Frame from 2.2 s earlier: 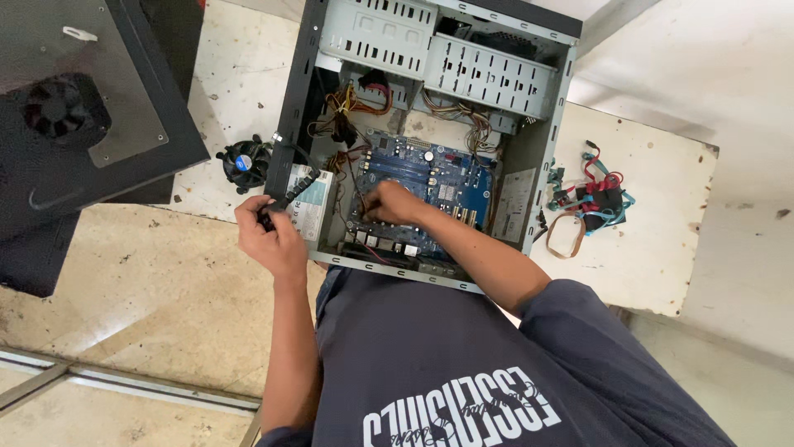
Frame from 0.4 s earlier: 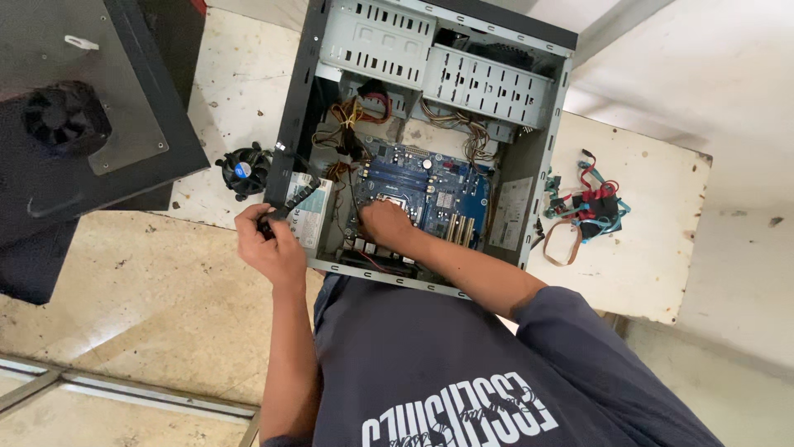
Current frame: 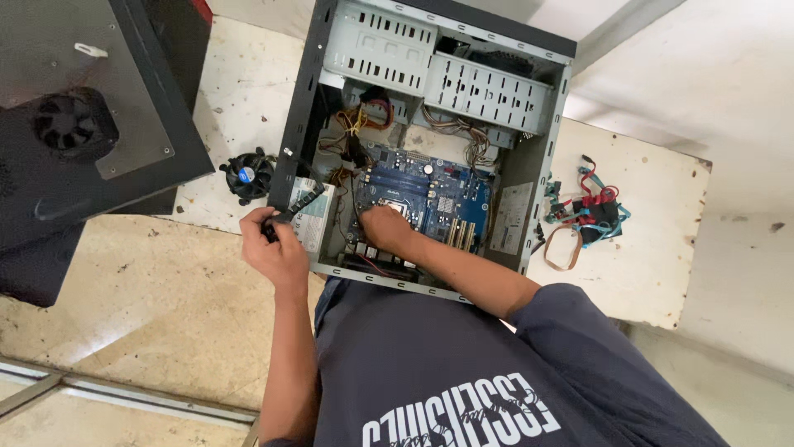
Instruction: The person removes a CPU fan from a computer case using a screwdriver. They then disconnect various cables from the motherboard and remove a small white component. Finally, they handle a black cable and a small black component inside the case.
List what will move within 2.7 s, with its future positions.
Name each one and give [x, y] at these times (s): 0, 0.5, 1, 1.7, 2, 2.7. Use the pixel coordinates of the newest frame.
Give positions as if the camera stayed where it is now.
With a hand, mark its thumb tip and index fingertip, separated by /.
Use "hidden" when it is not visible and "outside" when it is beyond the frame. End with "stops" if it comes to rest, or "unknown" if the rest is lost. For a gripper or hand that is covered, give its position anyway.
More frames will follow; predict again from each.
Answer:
black spiral-wrapped cable: [294, 209] [296, 206] [343, 219] [625, 257] [608, 268] [570, 228]
black CPU cooler fan: [248, 176] [248, 176] [248, 176] [256, 169] [245, 181] [214, 299]
left hand: [269, 216]/[270, 213] [272, 216]/[276, 207] [313, 232]/[301, 212] [252, 193]/[251, 151] [244, 191]/[237, 167] [248, 305]/[193, 270]
right hand: [368, 229]/[373, 230] [354, 197]/[342, 153] [375, 225]/[378, 220] [644, 272]/[639, 274] [627, 284]/[621, 285] [546, 253]/[565, 240]

